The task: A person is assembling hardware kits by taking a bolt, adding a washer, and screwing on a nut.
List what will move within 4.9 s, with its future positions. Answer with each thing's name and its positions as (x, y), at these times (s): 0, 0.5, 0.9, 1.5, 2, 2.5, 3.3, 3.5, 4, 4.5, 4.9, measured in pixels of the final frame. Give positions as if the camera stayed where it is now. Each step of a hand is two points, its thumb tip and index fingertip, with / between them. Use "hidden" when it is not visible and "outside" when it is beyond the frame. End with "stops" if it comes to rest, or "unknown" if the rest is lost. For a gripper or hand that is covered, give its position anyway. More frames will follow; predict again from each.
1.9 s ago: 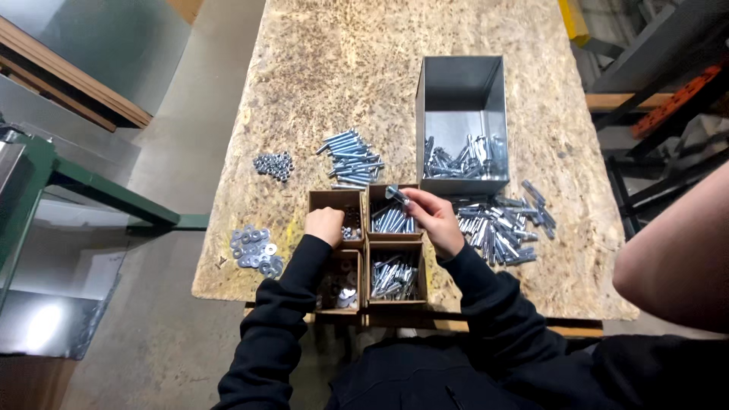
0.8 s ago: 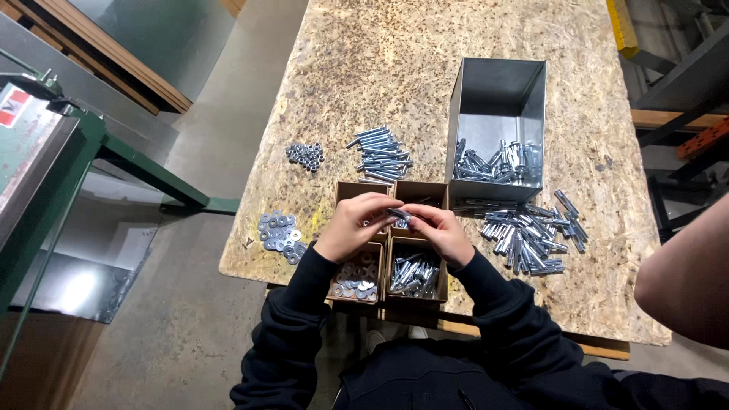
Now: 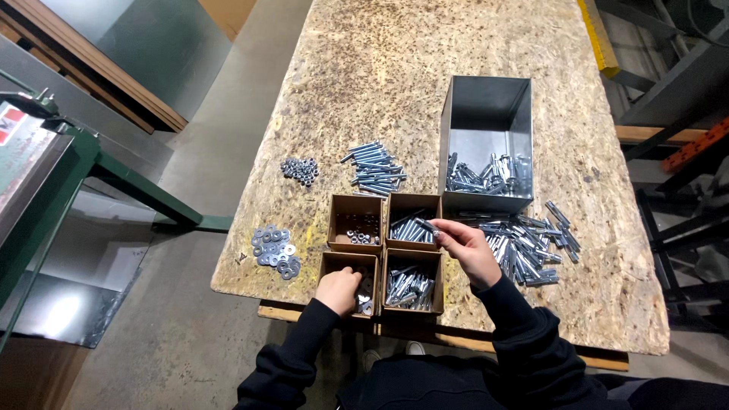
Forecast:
steel bolt: (428, 225) (417, 236) (454, 227) (465, 223) (434, 214) hidden hidden hidden hidden hidden hidden
steel bolt: hidden hidden hidden hidden hidden hidden hidden hidden (498, 132) (423, 224) (403, 248)
steel sleeve: (429, 227) (415, 236) (399, 233) hidden hidden hidden hidden hidden hidden hidden hidden
steel sleeve: hidden hidden hidden hidden hidden hidden hidden hidden hidden (427, 226) (405, 249)
flat steel washer: hidden hidden hidden hidden hidden hidden hidden hidden (498, 128) (418, 221) (408, 227)
left hand: (353, 289)/(354, 284) (401, 247)/(397, 223) (387, 214)/(391, 211) (420, 271)/(417, 266) (433, 213)/(433, 207) (419, 222)/(415, 221) (369, 240)/(367, 239) (371, 241)/(371, 240) (379, 228)/(381, 227) (405, 206)/(404, 192) (399, 237)/(389, 248)
right hand: (436, 231)/(429, 219) (428, 237)/(418, 225) (461, 233)/(453, 229) (474, 228)/(466, 224) (443, 225)/(440, 207) (508, 205)/(516, 186) (462, 177)/(467, 172) (461, 177)/(464, 171) (493, 136)/(492, 136) (429, 233)/(420, 220) (406, 252)/(397, 240)

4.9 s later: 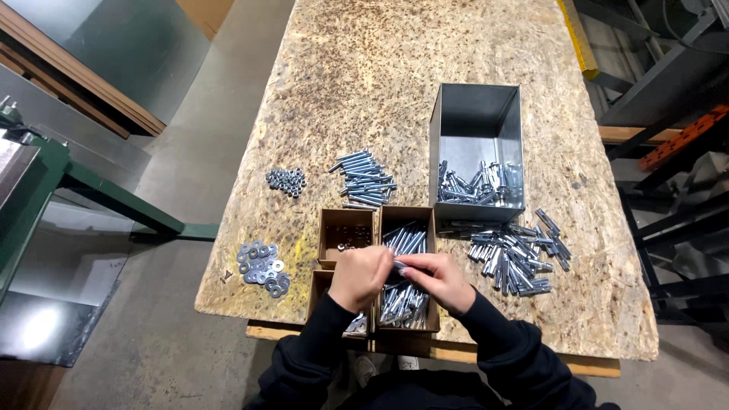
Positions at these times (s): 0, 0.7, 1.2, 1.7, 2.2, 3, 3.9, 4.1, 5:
steel bolt: (400, 266) (390, 263) (391, 260) (396, 256) (393, 256) (369, 235) (397, 220) (402, 225) (410, 248)
steel sleeve: (402, 268) (394, 264) (394, 261) (399, 258) (395, 257) (371, 235) (399, 221) (404, 226) (411, 249)
flat steel washer: (405, 245) (385, 260) hidden hidden hidden (364, 232) (391, 217) (395, 222) hidden
left hand: (396, 256)/(385, 267) (378, 256)/(378, 253) (381, 254)/(382, 251) (390, 246)/(383, 251) (383, 234)/(373, 261) (358, 230)/(358, 228) (354, 239)/(354, 236) (357, 244)/(353, 242) (345, 291)/(350, 278)
right hand: (403, 271)/(394, 259) (396, 268)/(386, 256) (396, 267)/(387, 253) (400, 265)/(393, 249) (398, 263)/(388, 249) (368, 242)/(362, 227) (399, 227)/(395, 213) (401, 233)/(398, 218) (413, 258)/(404, 244)

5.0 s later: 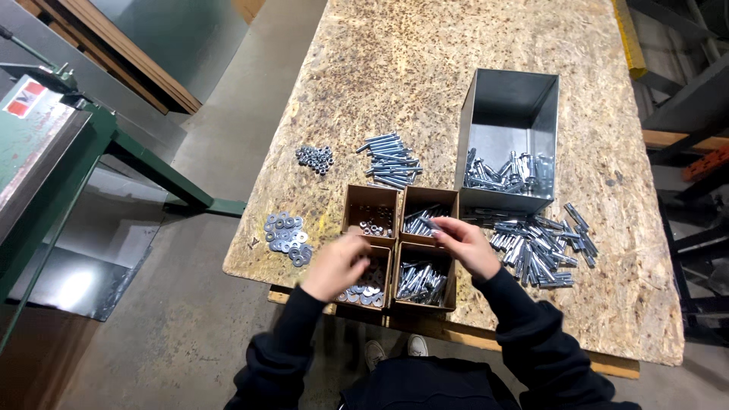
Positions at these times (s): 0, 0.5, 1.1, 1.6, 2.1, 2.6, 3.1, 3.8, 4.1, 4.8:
steel bolt: (433, 224) (447, 239) (443, 245) (480, 239) (464, 235) hidden hidden hidden hidden hidden
steel sleeve: (434, 225) (447, 239) (423, 226) hidden hidden hidden hidden hidden hidden hidden
left hand: (366, 262)/(372, 249) (374, 262)/(373, 261) (426, 227)/(428, 221) (441, 271)/(425, 267) (460, 234)/(460, 228) (451, 196)/(444, 191) (435, 211)/(426, 209) (377, 219)/(376, 220) (383, 216)/(381, 217) (437, 183)/(436, 171)
right hand: (436, 235)/(428, 221) (453, 245)/(444, 231) (448, 259)/(444, 241) (485, 249)/(480, 232) (467, 245)/(468, 229) (511, 216)/(514, 200) (509, 165)/(510, 154) (468, 152)/(478, 149) (474, 152)/(478, 155) (478, 170)/(482, 154)

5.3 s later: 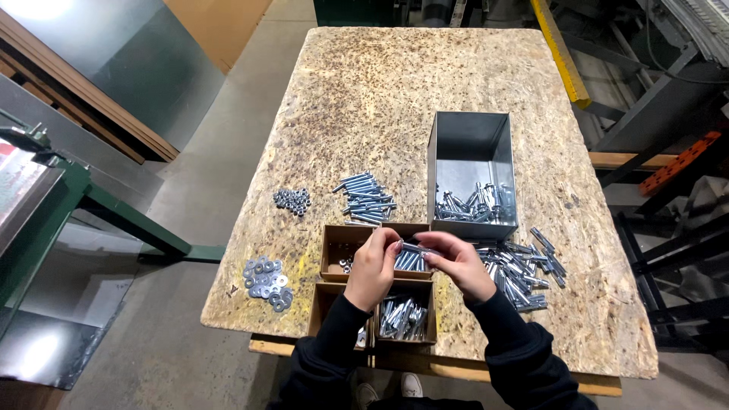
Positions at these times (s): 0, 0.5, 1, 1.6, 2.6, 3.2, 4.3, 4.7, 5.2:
steel bolt: (415, 248) (414, 264) (411, 265) (407, 257) (408, 254) (404, 259) (395, 246) (394, 256) (394, 271)
steel sleeve: (417, 248) (416, 265) (413, 266) (411, 258) (410, 255) (407, 261) (397, 247) (395, 257) (394, 271)
flat steel washer: (401, 245) hidden hidden (400, 255) hidden hidden (386, 243) hidden hidden
left hand: (395, 242)/(398, 239) (405, 262)/(401, 264) (397, 257)/(394, 263) (396, 253)/(395, 246) (397, 245)/(393, 250) (392, 239)/(383, 262) (354, 260)/(352, 253) (375, 264)/(382, 237) (350, 293)/(351, 279)
right hand: (421, 256)/(422, 232) (418, 268)/(411, 262) (416, 270)/(408, 264) (416, 260)/(407, 255) (410, 259)/(404, 252) (406, 261)/(401, 252) (398, 252)/(394, 241) (401, 260)/(397, 249) (400, 278)/(393, 267)

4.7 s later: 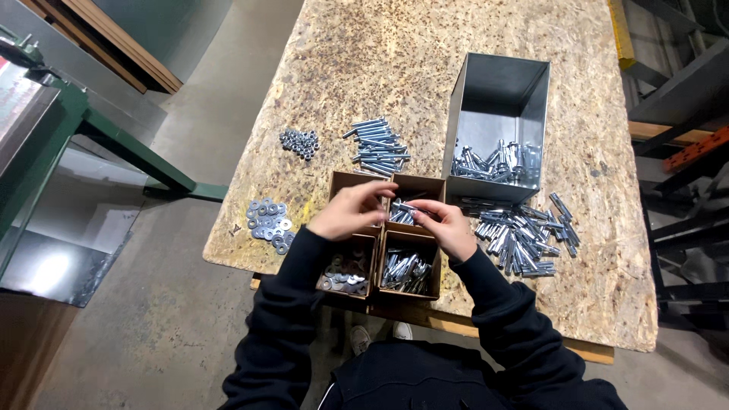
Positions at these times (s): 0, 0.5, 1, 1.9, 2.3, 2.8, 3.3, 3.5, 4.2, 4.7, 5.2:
steel bolt: (406, 207) (404, 223) (424, 247) (473, 218) (442, 203) hidden hidden hidden hidden hidden hidden
steel bolt with sleeve: hidden hidden hidden hidden hidden hidden hidden hidden hidden (498, 132) (444, 167)
steel sleeve: (407, 208) (404, 223) (422, 246) hidden hidden hidden hidden hidden hidden hidden hidden
flat steel washer: hidden hidden hidden hidden hidden hidden hidden hidden hidden (495, 128) (438, 164)
left hand: (385, 213)/(395, 186) (356, 241)/(358, 227) (409, 249)/(402, 237) (424, 264)/(424, 262) (370, 226)/(372, 221) (339, 228)/(341, 227) (358, 204)/(360, 202) (367, 202)/(370, 199) (393, 200)/(395, 202) (396, 190)/(401, 194) (363, 195)/(367, 185)
right hand: (413, 212)/(409, 200) (410, 230)/(404, 218) (437, 248)/(427, 238) (485, 221)/(481, 211) (444, 197)/(443, 193) (417, 203)/(416, 204) (492, 142)/(489, 139) (504, 153)/(493, 145) (490, 157)/(485, 159) (499, 138)/(501, 130) (447, 174)/(446, 164)

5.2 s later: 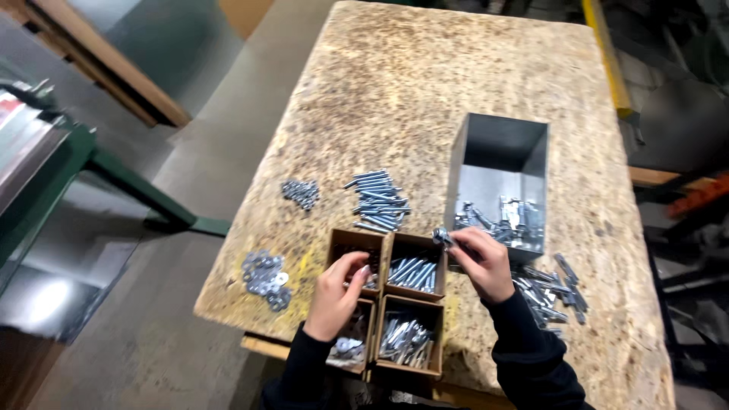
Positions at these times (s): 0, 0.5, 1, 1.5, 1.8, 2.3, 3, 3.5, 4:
steel bolt with sleeve: (447, 240) (392, 288) (385, 291) (381, 296) (385, 297) (381, 287) (377, 265) (376, 255) (395, 246)
flat steel washer: (440, 237) (389, 282) (379, 285) (375, 291) (379, 293) (375, 284) (369, 261) (368, 253) (387, 240)
left hand: (362, 269)/(367, 257) (382, 292)/(390, 277) (366, 284)/(358, 302) (368, 294)/(369, 287) (369, 290)/(369, 285) (373, 268)/(364, 286) (368, 244)/(363, 274) (367, 238)/(361, 261) (365, 263)/(357, 259)
right hand: (449, 248)/(448, 237) (399, 295)/(391, 285) (394, 296)/(386, 287) (389, 300)/(381, 290) (393, 302)/(386, 292) (387, 295)/(380, 284) (381, 273)/(376, 262) (380, 264)/(376, 251) (396, 254)/(393, 241)

